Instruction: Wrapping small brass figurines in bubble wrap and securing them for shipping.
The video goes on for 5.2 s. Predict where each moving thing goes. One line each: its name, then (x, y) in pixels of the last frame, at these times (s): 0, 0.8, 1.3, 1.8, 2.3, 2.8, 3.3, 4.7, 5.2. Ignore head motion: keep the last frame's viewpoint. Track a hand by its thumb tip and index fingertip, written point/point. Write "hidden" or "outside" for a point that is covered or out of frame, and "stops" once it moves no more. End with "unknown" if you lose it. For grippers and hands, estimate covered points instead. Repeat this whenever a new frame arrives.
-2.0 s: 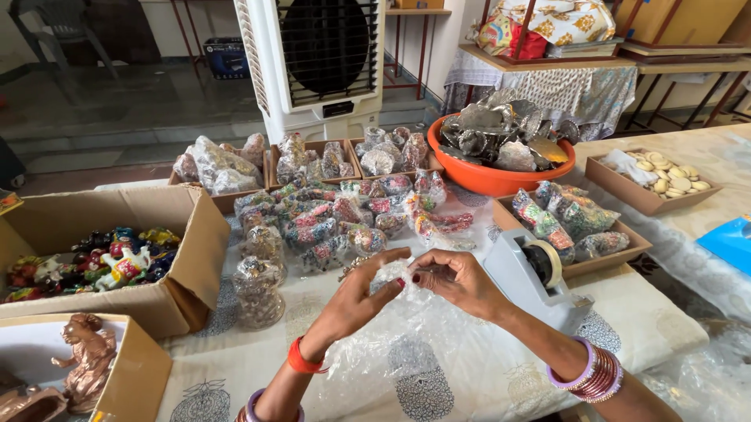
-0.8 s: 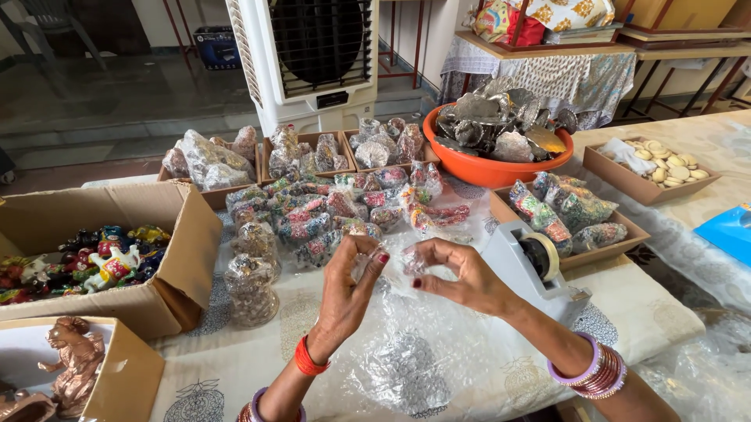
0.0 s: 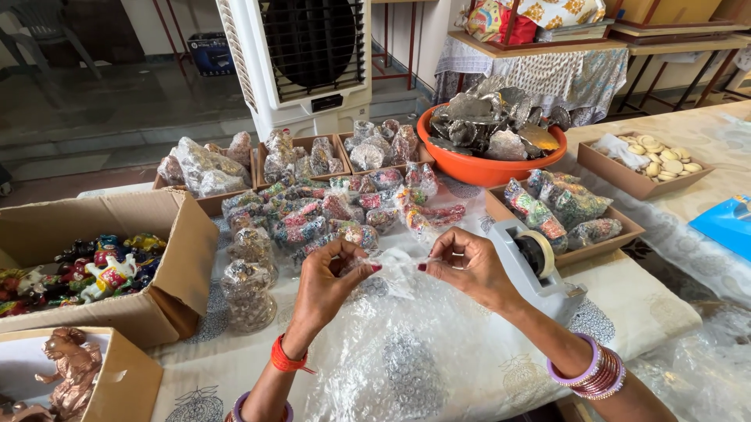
clear bubble wrap sheet: (393, 342) (396, 352) (401, 355) (408, 356) (411, 353) (404, 360) (396, 363) (405, 362) (404, 361)
left hand: (374, 267)/(361, 261) (386, 279)/(387, 267) (396, 284)/(397, 274) (393, 274)/(392, 287) (388, 273)/(389, 281) (403, 285)/(405, 291) (402, 287)/(406, 294) (396, 284)/(401, 296) (398, 282)/(408, 293)
right hand: (429, 269)/(437, 260) (410, 283)/(416, 266) (422, 277)/(419, 275) (421, 272)/(423, 271) (441, 262)/(436, 256) (423, 294)/(411, 278) (423, 297)/(420, 285) (417, 300)/(411, 290) (427, 299)/(426, 291)

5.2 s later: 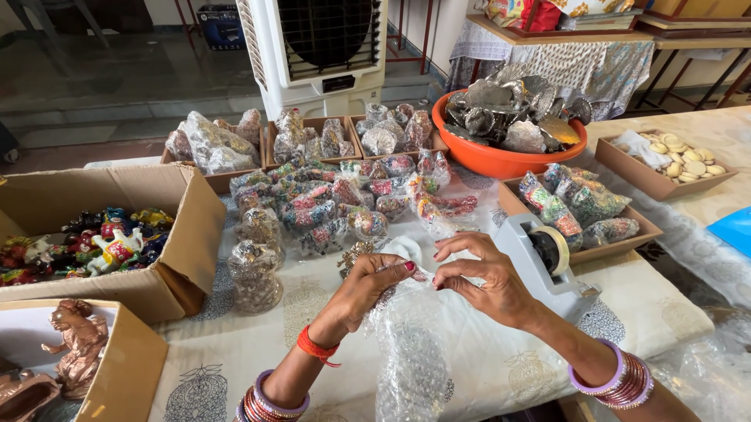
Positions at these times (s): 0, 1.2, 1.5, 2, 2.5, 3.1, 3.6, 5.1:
clear bubble wrap sheet: (411, 349) (392, 322) (392, 325) (399, 343) (427, 301) (419, 297) (376, 315) (370, 273)
left hand: (409, 270)/(418, 282) (398, 260)/(405, 261) (402, 262)/(410, 258) (418, 337)/(443, 279) (397, 290)/(398, 263) (392, 262)/(391, 254) (393, 269)/(393, 265) (358, 226)/(366, 228)
right hand: (438, 289)/(438, 280) (560, 353)/(560, 348) (561, 348)/(575, 323) (429, 322)/(421, 249) (453, 220)/(453, 219) (451, 220)/(452, 214) (411, 267)/(391, 259) (576, 335)/(566, 330)

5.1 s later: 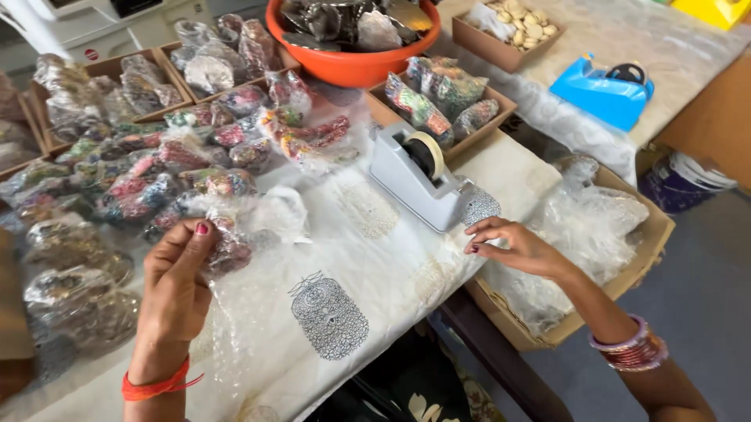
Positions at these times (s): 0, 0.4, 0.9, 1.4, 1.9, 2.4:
clear bubble wrap sheet: (244, 281) (289, 291) (271, 334) (205, 262) (209, 207) (245, 234)
left hand: (205, 233)/(217, 232) (240, 231)/(253, 233) (215, 246)/(230, 239) (144, 274)/(127, 263) (121, 225)/(117, 225) (201, 216)/(165, 196)
right hand: (474, 251)/(465, 250) (468, 269)/(466, 243) (261, 288)/(214, 198) (225, 161)/(217, 150) (258, 105)/(263, 89) (214, 169)/(218, 166)

